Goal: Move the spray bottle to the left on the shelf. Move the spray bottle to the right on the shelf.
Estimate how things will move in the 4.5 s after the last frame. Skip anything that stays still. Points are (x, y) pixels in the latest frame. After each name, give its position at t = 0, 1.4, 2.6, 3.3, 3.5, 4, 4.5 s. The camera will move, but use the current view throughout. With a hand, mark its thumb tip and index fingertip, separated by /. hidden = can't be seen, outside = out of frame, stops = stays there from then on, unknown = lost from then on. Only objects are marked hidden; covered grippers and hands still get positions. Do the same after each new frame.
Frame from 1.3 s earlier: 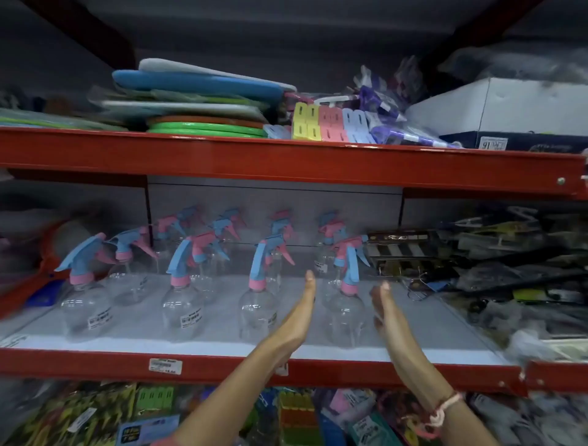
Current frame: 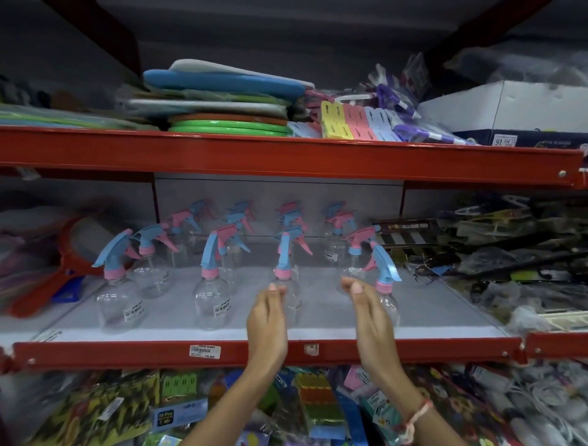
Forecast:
left hand: (272, 286)/(289, 288) (188, 287)/(220, 291) (129, 283)/(179, 292) (45, 266)/(101, 278) (51, 267)/(105, 281) (33, 280)/(96, 290) (32, 285)/(91, 306)
right hand: (355, 287)/(337, 278) (292, 291)/(272, 292) (217, 288)/(222, 287) (107, 272)/(127, 278) (108, 274)/(128, 281) (114, 288)/(140, 297) (128, 276)/(120, 289)

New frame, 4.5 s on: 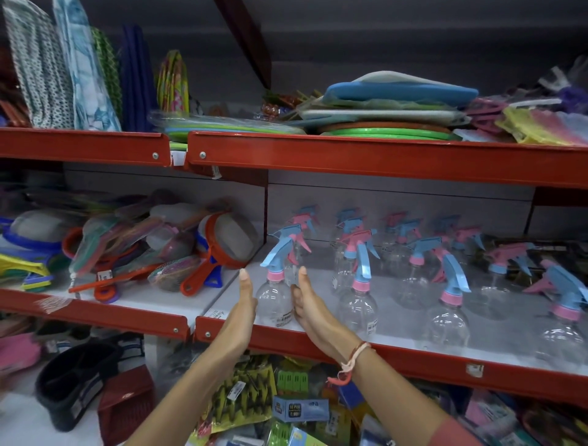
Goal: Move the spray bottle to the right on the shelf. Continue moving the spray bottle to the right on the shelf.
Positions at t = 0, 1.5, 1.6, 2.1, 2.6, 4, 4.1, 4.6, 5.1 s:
clear spray bottle with blue and pink trigger: (562, 328) (562, 328) (562, 328) (562, 328) (562, 328) (562, 328) (562, 328) (566, 329) (577, 333)
left hand: (250, 267)/(257, 293) (339, 279)/(343, 298) (332, 277)/(344, 297) (325, 278)/(330, 296) (421, 307)/(432, 321) (522, 308)/(538, 326) (541, 311)/(557, 337) (573, 295)/(527, 322) (576, 303)/(534, 315)
right hand: (301, 270)/(279, 281) (393, 280)/(370, 294) (394, 283)/(372, 297) (397, 291)/(369, 302) (519, 306)/(487, 312) outside outside outside/(561, 321) outside/(584, 329)

